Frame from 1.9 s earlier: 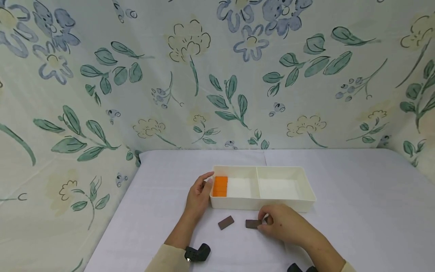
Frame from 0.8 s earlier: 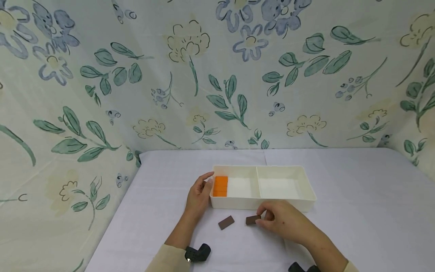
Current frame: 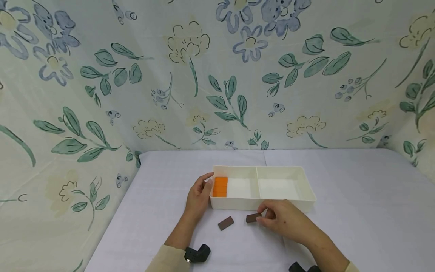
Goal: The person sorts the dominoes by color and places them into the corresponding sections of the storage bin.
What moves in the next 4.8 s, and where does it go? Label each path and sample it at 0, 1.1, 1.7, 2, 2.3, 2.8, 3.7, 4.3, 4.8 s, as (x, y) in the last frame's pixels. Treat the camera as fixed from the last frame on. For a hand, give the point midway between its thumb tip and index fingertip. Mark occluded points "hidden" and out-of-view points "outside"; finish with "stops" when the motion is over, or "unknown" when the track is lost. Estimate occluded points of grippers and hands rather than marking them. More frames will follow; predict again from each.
brown domino: (254, 218) (267, 194) (269, 191) (264, 186) (256, 186) (264, 177) (264, 180) stops
right hand: (261, 221) (275, 196) (277, 192) (272, 187) (264, 187) (274, 178) (272, 179) (284, 206) (292, 230)

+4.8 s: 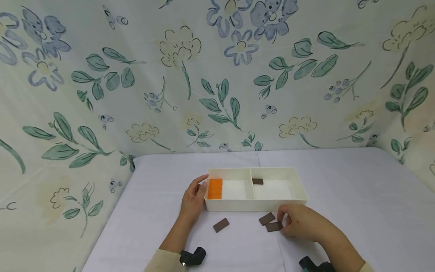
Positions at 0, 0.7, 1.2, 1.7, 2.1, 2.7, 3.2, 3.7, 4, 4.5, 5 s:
brown domino: (274, 227) (274, 228) (271, 223) (269, 218) (268, 217) (272, 198) (270, 198) (269, 200) (270, 198) (273, 186) (261, 191)
right hand: (286, 229) (286, 232) (279, 227) (277, 221) (275, 220) (279, 201) (279, 199) (277, 201) (278, 200) (281, 188) (271, 190)

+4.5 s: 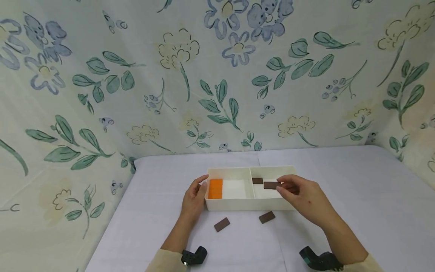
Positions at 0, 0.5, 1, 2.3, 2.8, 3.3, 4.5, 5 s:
brown domino: (272, 185) (261, 190) (260, 188) (259, 185) stops
right hand: (280, 187) (271, 189) (266, 187) (278, 219) (279, 228) (274, 225) (268, 223) (266, 222)

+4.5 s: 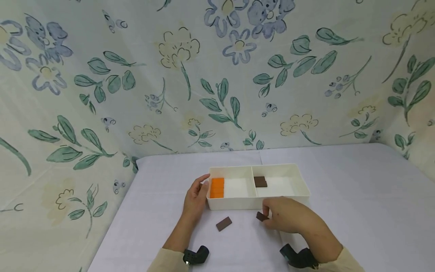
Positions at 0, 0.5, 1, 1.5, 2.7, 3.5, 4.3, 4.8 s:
brown domino: (263, 218) (262, 218) (260, 217) (258, 218) (264, 189) stops
brown domino: (224, 224) (224, 224) (224, 224) (224, 224) (224, 224) (224, 224) (224, 225) (227, 208)
right hand: (270, 223) (268, 222) (267, 222) (263, 222) (272, 187) (266, 187) (232, 227) (235, 213)

